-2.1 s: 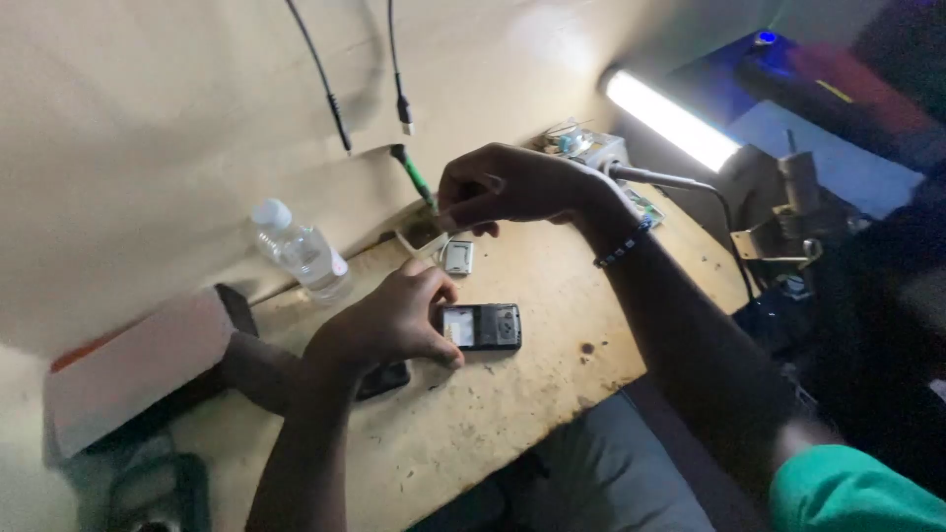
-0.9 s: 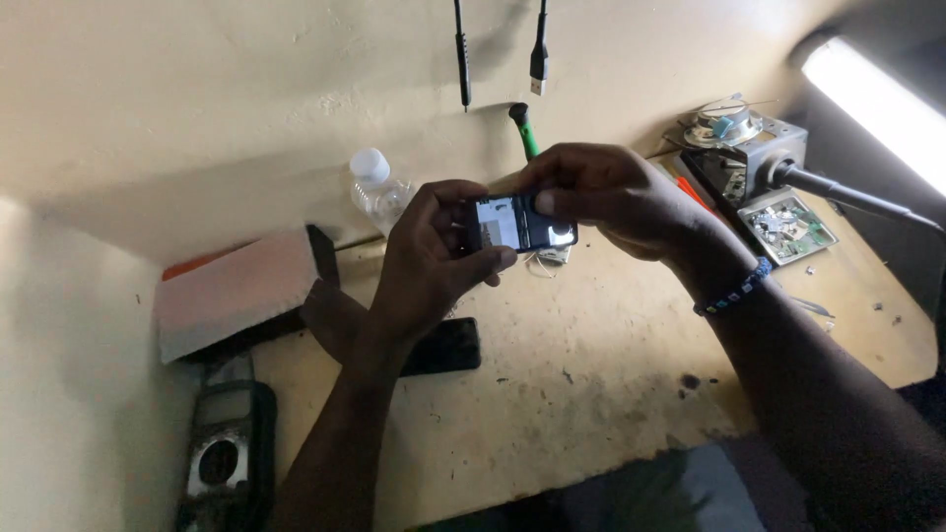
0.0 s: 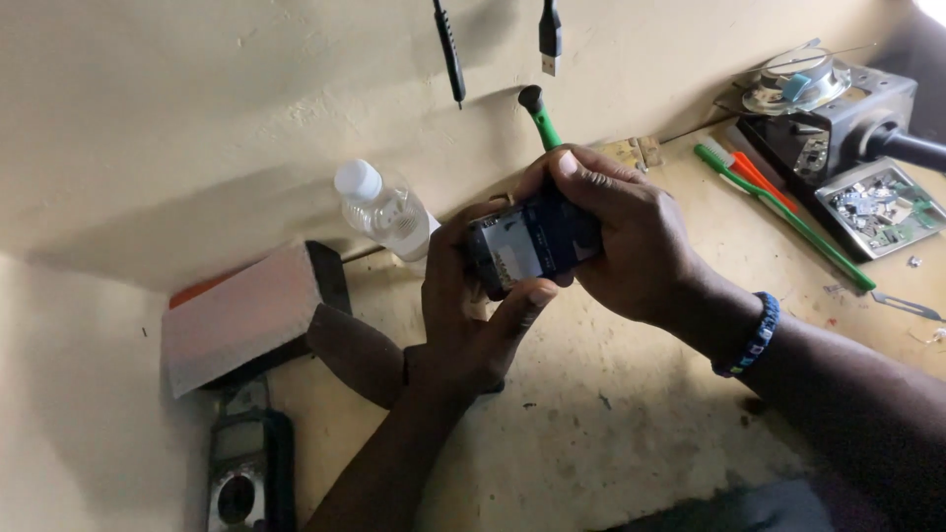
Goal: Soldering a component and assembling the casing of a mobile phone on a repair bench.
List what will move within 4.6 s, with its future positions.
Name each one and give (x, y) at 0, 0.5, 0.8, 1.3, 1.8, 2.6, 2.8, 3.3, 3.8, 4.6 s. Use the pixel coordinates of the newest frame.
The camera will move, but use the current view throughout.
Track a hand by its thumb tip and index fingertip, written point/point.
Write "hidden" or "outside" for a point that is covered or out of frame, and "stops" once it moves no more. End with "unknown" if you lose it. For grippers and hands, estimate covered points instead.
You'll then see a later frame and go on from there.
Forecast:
black keypad mobile phone: (534, 241) (526, 245) (527, 249) (526, 253) (526, 256) (525, 257) (526, 256) (525, 258) (525, 261) (528, 251)
left hand: (538, 286)/(492, 210) (540, 283)/(493, 211) (540, 284)/(497, 215) (540, 287)/(497, 216) (541, 289)/(498, 218) (538, 289)/(500, 219) (537, 288)/(501, 219) (536, 291)/(503, 222) (533, 292)/(504, 229) (531, 288)/(488, 217)
right hand: (557, 155)/(525, 196) (552, 157)/(527, 197) (554, 161)/(530, 202) (554, 170)/(532, 208) (554, 172)/(531, 211) (557, 176)/(533, 210) (561, 170)/(534, 211) (559, 178)/(533, 213) (562, 183)/(531, 219) (565, 156)/(530, 208)

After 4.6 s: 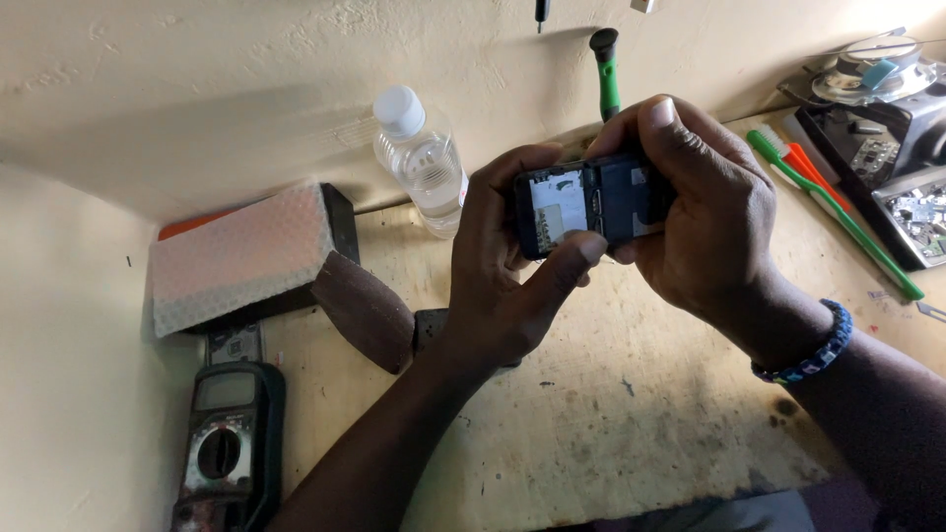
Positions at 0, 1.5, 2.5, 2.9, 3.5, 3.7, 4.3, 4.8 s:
black keypad mobile phone: (593, 204) (580, 211) (578, 214) (585, 196) (595, 182) (599, 170) (636, 137) (663, 143)
left hand: (594, 244)/(551, 161) (535, 223)/(561, 170) (535, 214)/(569, 179) (558, 191)/(548, 150) (600, 220)/(559, 135) (607, 231)/(563, 128) (607, 225)/(584, 191) (594, 226)/(564, 124)
right hand: (659, 94)/(598, 157) (637, 119)/(602, 156) (632, 129)/(591, 161) (653, 109)/(617, 140) (668, 91)/(627, 128) (686, 71)/(635, 113) (672, 129)/(666, 113) (683, 202)/(697, 141)

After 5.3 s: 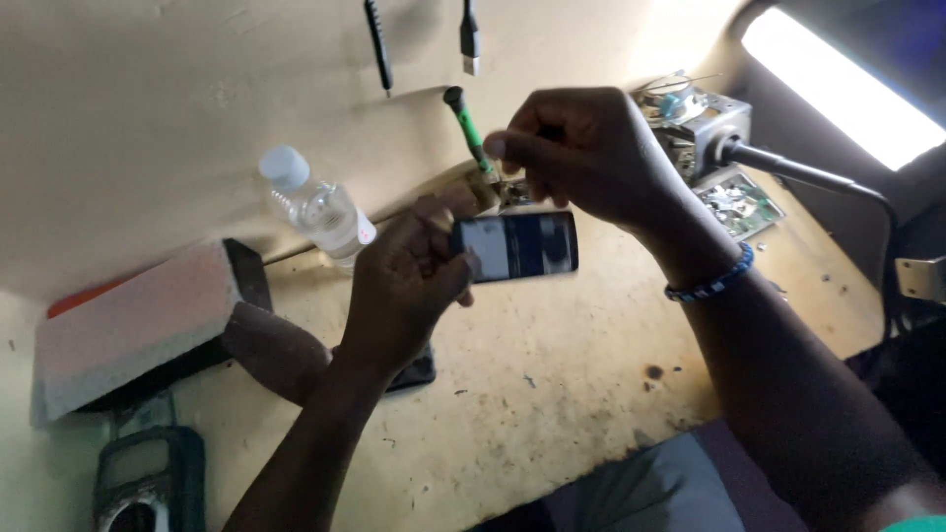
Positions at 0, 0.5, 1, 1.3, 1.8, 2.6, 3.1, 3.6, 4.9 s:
black keypad mobile phone: (516, 245) (568, 305) stops
black corded soldering iron: (778, 163) (778, 163) (778, 163) (778, 163) (765, 168) (767, 173) (812, 170) (819, 189) (670, 152)
left hand: (474, 261)/(471, 219) (549, 344)/(544, 282) (468, 237)/(466, 231) (478, 236)/(475, 228) (516, 256)/(515, 246) (524, 204)/(522, 194) (463, 239)/(469, 229) (465, 246)/(471, 234) (464, 246)/(468, 237)
right hand: (491, 147)/(506, 166) (602, 24)/(591, 86) (673, 48)/(621, 108) (715, 119)/(670, 148) (795, 157)/(779, 185) (791, 149)/(797, 158) (835, 147)/(846, 152) (849, 166)/(862, 161) (771, 133)/(719, 145)

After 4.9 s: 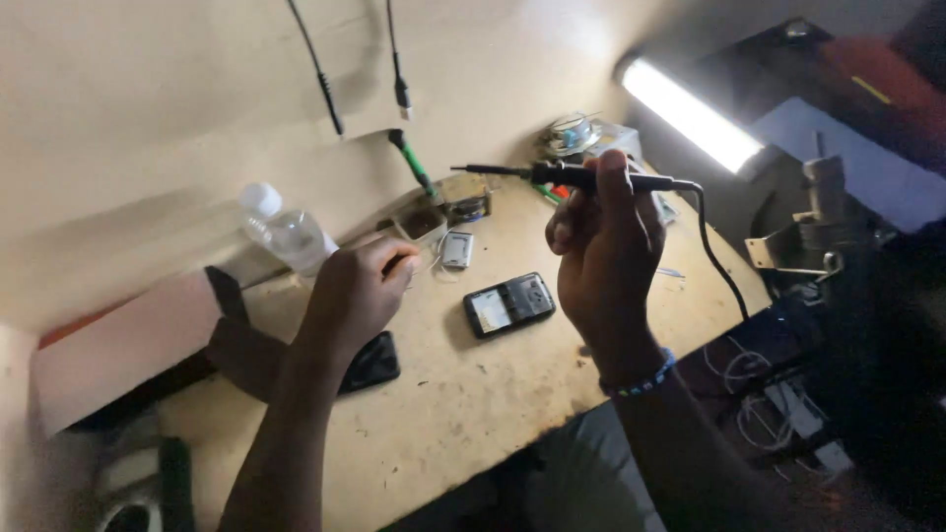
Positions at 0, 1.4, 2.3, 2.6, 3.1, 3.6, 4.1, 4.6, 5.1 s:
black corded soldering iron: (576, 176) (556, 119) (468, 197) (438, 210) (447, 203) (445, 196) (435, 211) (433, 226) (514, 164)
small phone speaker with wires: (457, 248) (455, 245) (449, 273) (442, 272) (448, 258) (444, 245) (433, 257) (430, 272) (437, 281)
left hand: (415, 260)/(419, 253) (462, 258)/(440, 253) (440, 278)/(440, 259) (433, 277)/(441, 265) (407, 256)/(409, 239) (403, 249)/(408, 241) (414, 265)/(416, 272) (429, 279)/(426, 283) (434, 290)/(443, 295)
right hand: (618, 157)/(590, 167) (583, 81)/(567, 115) (475, 266)/(452, 212) (445, 290)/(412, 213) (442, 275)/(421, 207) (441, 264)/(418, 199) (425, 274)/(402, 218) (426, 274)/(404, 239) (532, 131)/(506, 167)

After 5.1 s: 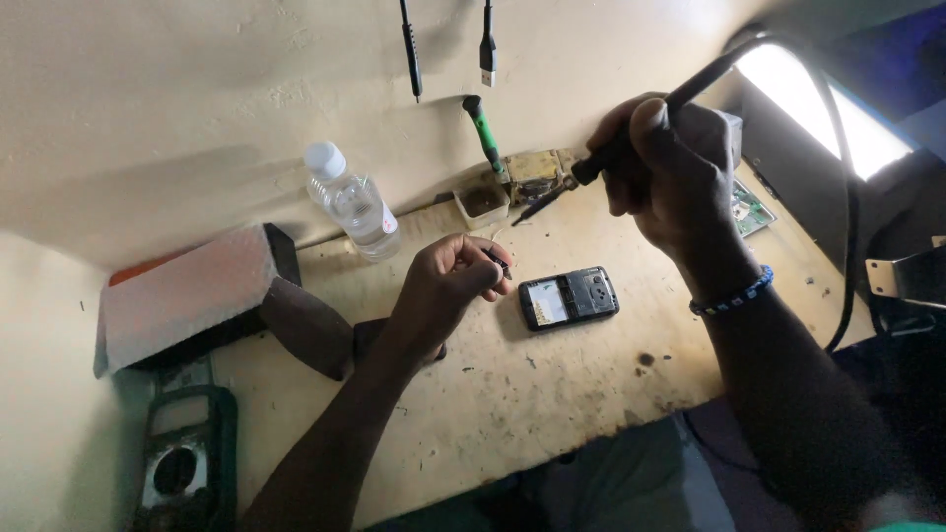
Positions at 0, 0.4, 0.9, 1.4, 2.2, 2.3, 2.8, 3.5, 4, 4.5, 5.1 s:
black corded soldering iron: (621, 143) (601, 141) (619, 142) (604, 156) (606, 166) (604, 170) (603, 169) (605, 175) (606, 179) (606, 183) (604, 187)
right hand: (646, 106)/(599, 147) (577, 149)/(570, 150) (592, 145)/(597, 140) (562, 146)/(563, 155) (566, 162)/(565, 168) (561, 171)/(560, 173) (566, 173)/(566, 178) (581, 203)/(573, 173) (582, 203)/(576, 172) (578, 219)/(575, 190) (580, 224)/(577, 193)

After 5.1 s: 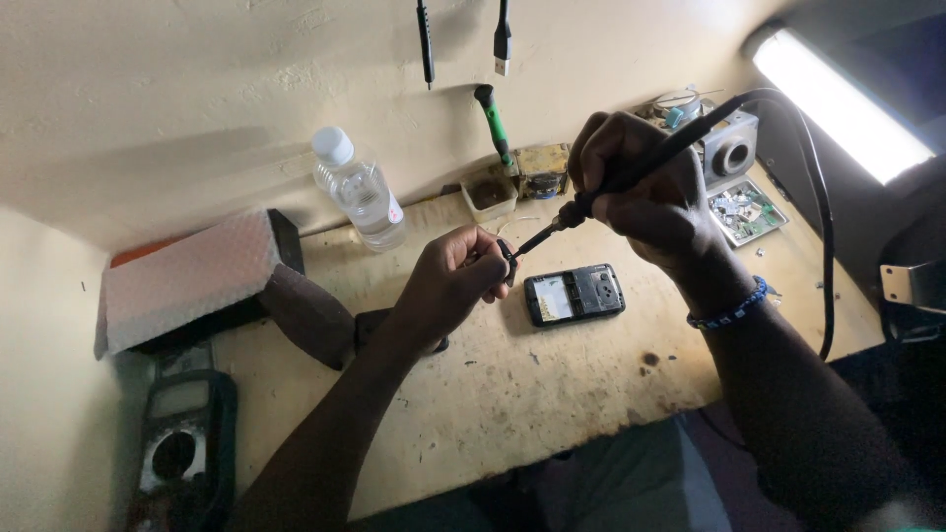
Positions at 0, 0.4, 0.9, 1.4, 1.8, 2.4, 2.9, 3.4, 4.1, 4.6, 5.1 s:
black corded soldering iron: (618, 182) (618, 182) (619, 183) (620, 187) (628, 176) (627, 174) (670, 100) (561, 179) (595, 151) (584, 158) (581, 160)
small phone speaker with wires: (507, 260) (507, 260) (509, 262) (510, 261) (510, 260) (510, 260) (512, 251) (518, 247) (547, 227) stops
left hand: (501, 262)/(504, 272) (503, 263)/(506, 272) (509, 265)/(505, 275) (507, 267)/(505, 276) (506, 267)/(507, 275) (509, 267)/(507, 273) (511, 265)/(510, 265) (510, 262)/(515, 265) (476, 219)/(482, 220) (476, 252)/(492, 232) (477, 251)/(482, 245)
right hand: (592, 218)/(590, 186) (592, 221)/(590, 189) (589, 221)/(586, 195) (592, 223)/(586, 193) (607, 209)/(606, 182) (596, 203)/(605, 167) (698, 81)/(669, 90) (540, 277)/(527, 201) (553, 252)/(556, 174) (546, 254)/(540, 178) (542, 250)/(538, 178)

